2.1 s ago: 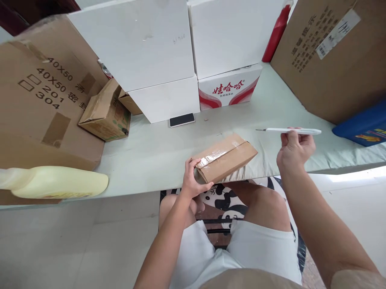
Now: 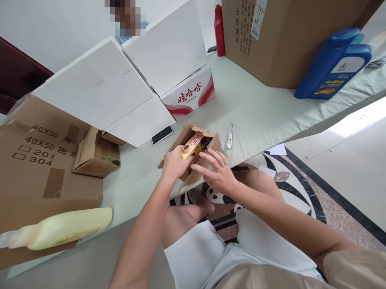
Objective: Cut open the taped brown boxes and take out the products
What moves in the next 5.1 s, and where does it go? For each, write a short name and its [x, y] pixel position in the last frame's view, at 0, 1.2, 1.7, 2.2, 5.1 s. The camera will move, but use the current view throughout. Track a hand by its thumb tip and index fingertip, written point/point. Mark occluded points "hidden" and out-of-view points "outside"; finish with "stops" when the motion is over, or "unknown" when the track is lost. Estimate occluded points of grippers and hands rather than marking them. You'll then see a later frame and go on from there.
small brown cardboard box: [196, 153] [217, 70] stops
yellow snack box: [192, 145] [195, 211] [162, 185] [130, 137] hidden
left hand: [192, 157]/[188, 150] [204, 226]/[204, 210] [148, 194]/[153, 184] [109, 156]/[132, 155] [186, 173]/[185, 165]
right hand: [205, 169]/[191, 166] [208, 228]/[207, 204] [176, 185]/[177, 173] [151, 133]/[151, 135] [218, 85]/[219, 90]

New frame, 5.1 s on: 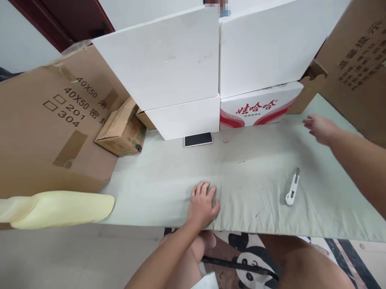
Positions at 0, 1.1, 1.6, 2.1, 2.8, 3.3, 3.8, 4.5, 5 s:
white utility knife: [293, 187] [293, 187] [293, 187] [294, 207] outside [273, 245] [384, 223] [353, 279] [353, 279]
brown cardboard box with green print: [122, 130] [121, 135] [137, 175] [241, 194] [250, 196] [252, 199] [257, 201] [255, 198] [248, 212]
left hand: [215, 200]/[216, 188] [132, 141]/[113, 136] [143, 193]/[120, 179] [225, 235]/[209, 190] [238, 222]/[221, 201] [236, 220]/[223, 203] [233, 219]/[223, 203] [222, 207]/[218, 191] [202, 212]/[204, 206]
right hand: [312, 114]/[303, 118] [213, 200]/[213, 188] [228, 198]/[225, 186] unknown

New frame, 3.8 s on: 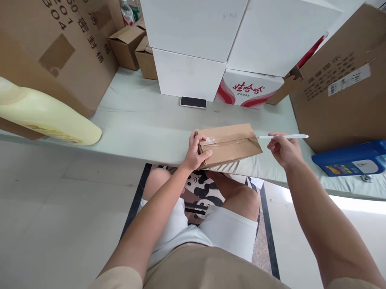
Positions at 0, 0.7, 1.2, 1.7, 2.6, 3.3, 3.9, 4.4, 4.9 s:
white utility knife: [283, 136] [255, 155] stops
brown cardboard box with green print: [228, 144] [228, 144] [224, 144] [217, 151] [220, 148] [216, 149] [216, 146] [232, 124] [238, 121]
light teal product box: hidden hidden hidden [216, 150] [219, 148] [208, 138] [217, 138] [288, 83] [214, 227]
left hand: [210, 152]/[206, 141] [205, 144]/[204, 135] [195, 135]/[195, 135] [200, 158]/[208, 151] [184, 137]/[194, 134] [182, 135]/[186, 136] [182, 129]/[186, 130] [203, 107]/[204, 104] [183, 213]/[194, 197]
right hand: [269, 137]/[270, 136] [254, 152]/[252, 146] [261, 151]/[248, 151] [231, 172]/[225, 149] [234, 154]/[237, 155] [224, 143]/[219, 145] [218, 152]/[213, 127] [293, 118]/[330, 45] [236, 228]/[225, 195]

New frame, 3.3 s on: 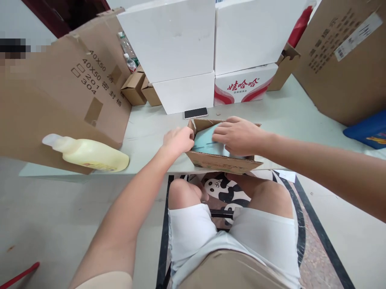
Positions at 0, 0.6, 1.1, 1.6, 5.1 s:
brown cardboard box with green print: [222, 149] [221, 146] [231, 123] [236, 118] [227, 121]
light teal product box: [209, 141] [221, 139] [266, 72] [234, 222] [286, 77]
left hand: [188, 144]/[192, 144] [187, 139]/[191, 139] [200, 116]/[201, 112] [203, 213]/[212, 198] [196, 155]/[195, 148]
right hand: [226, 142]/[222, 145] [225, 151]/[215, 130] [280, 103]/[292, 29] [259, 222]/[243, 192] [248, 113]/[254, 96]

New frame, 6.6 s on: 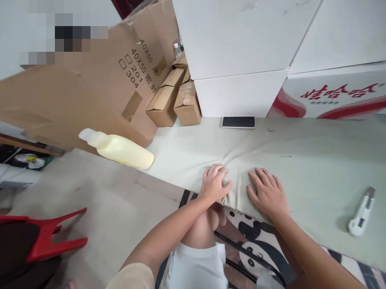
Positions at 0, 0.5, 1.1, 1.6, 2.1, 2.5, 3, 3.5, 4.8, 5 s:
white utility knife: [362, 213] [362, 213] [362, 213] outside outside [327, 207] [359, 195] outside outside outside
small brown box with clear tape: [188, 104] [190, 100] [195, 134] [265, 180] [285, 190] [278, 195] [277, 196] hidden [292, 201] [292, 204]
left hand: [229, 181]/[229, 169] [196, 105]/[182, 98] [192, 153]/[178, 139] [232, 195]/[234, 166] [251, 185]/[248, 172] [254, 190]/[248, 176] [255, 190]/[249, 178] unknown
right hand: [250, 185]/[248, 174] [253, 182]/[248, 172] [257, 183]/[253, 172] [385, 237]/[372, 220] outside [282, 196]/[274, 193] [304, 183]/[302, 185] [352, 188]/[339, 186] [350, 191]/[343, 193] [358, 194]/[351, 195]

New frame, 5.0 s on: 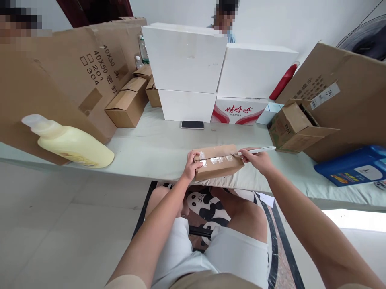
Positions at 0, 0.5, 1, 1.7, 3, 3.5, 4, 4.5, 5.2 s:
white utility knife: [258, 150] [256, 171] [249, 165] [253, 176] [227, 163] [221, 166] [252, 180] [249, 165] [259, 156]
small brown box with clear tape: [218, 161] [219, 163] [219, 162] [220, 164] [216, 166] [216, 164] [215, 166] [212, 164] [208, 160]
left hand: [201, 163]/[200, 156] [201, 163]/[200, 156] [201, 159]/[199, 151] [203, 168]/[199, 157] [212, 179]/[204, 168] [212, 179]/[202, 168] [207, 173]/[199, 164] unknown
right hand: [240, 151]/[240, 154] [252, 166]/[252, 164] [243, 164]/[241, 156] [252, 173]/[253, 172] [222, 158]/[222, 150] [219, 161]/[219, 155] [240, 167]/[237, 161] [249, 166]/[249, 158] [226, 169]/[223, 173]

